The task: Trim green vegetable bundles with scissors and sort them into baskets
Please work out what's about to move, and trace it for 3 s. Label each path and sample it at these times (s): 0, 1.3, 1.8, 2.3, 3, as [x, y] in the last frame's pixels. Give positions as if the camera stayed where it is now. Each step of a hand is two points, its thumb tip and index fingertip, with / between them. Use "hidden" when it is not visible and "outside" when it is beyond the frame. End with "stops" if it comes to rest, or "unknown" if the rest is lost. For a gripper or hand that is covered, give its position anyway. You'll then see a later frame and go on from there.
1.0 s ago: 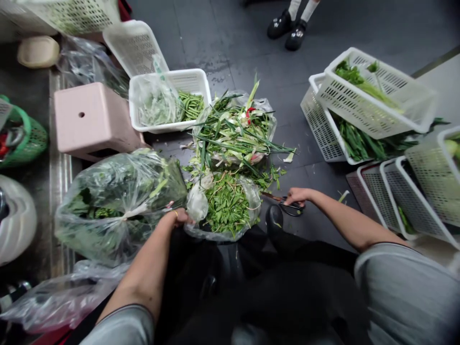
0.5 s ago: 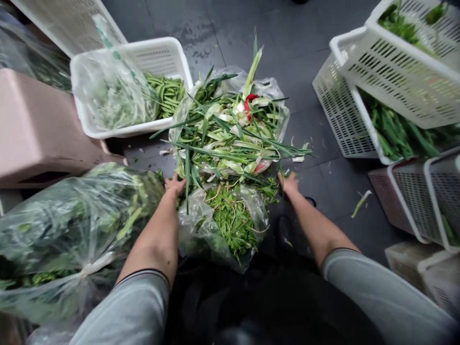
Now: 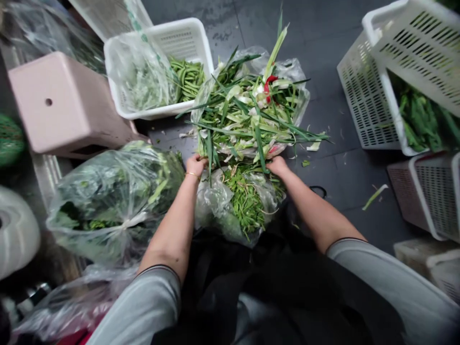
small plastic bag of short green scraps: [241, 203] [235, 205] [227, 209] [203, 189] [232, 249]
left hand: [210, 161]/[207, 161] [195, 208]/[198, 212] [161, 195]/[167, 201] [125, 172]/[134, 172] [163, 236]/[156, 242]
right hand: [262, 162]/[265, 163] [226, 215]/[215, 205] [237, 211]/[226, 206] [238, 189]/[236, 187] [270, 248]/[270, 249]

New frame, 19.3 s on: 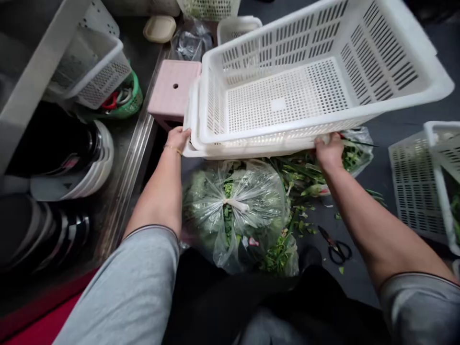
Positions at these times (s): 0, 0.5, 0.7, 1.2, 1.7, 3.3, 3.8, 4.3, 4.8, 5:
small plastic bag of short green scraps: [277, 255] [277, 255] [277, 255] [277, 255] [277, 255] [277, 255] [268, 257] [279, 249] stops
large clear bag of leafy greens: [234, 211] [229, 225] [235, 251] [241, 259] [237, 250] hidden [201, 210] [187, 224] [188, 213] [195, 205]
empty white slotted basket: [302, 86] [295, 64] stops
empty cream slotted basket: [252, 151] [270, 205] stops
left hand: [197, 130]/[192, 132] [223, 212]/[224, 205] [230, 226]/[227, 226] [245, 248]/[242, 240] [238, 234]/[237, 233] unknown

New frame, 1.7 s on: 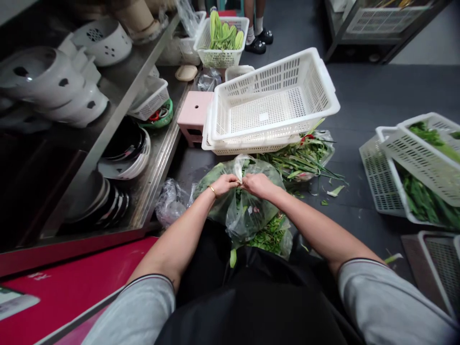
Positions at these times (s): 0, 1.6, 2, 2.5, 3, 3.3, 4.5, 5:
small plastic bag of short green scraps: [270, 237] [270, 237] [264, 229] [273, 223] stops
large clear bag of leafy greens: [239, 199] hidden [216, 174] [208, 180] [205, 184] [209, 181] [197, 199] [197, 199]
bunch of leafy green stalks: hidden hidden hidden hidden hidden hidden [249, 189] [217, 187]
right hand: [242, 186]/[246, 184] [261, 167]/[260, 166] [272, 203]/[270, 203] [215, 187]/[208, 176] [248, 202]/[243, 194] [244, 200]/[240, 191] [232, 225]/[229, 187] [219, 199]/[224, 196]

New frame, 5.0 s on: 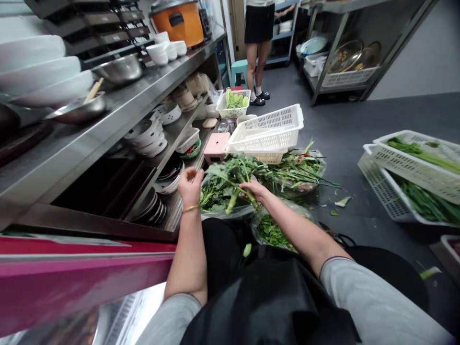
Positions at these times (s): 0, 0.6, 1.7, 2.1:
bunch of leafy green stalks: [236, 179] [259, 189] [254, 193] [268, 191]
left hand: [203, 169]/[197, 167] [274, 213]/[270, 207] [254, 201]/[248, 197] [264, 212]/[262, 208]
right hand: [237, 186]/[240, 186] [272, 199]/[266, 196] [270, 210]/[268, 218] [270, 197]/[273, 210]

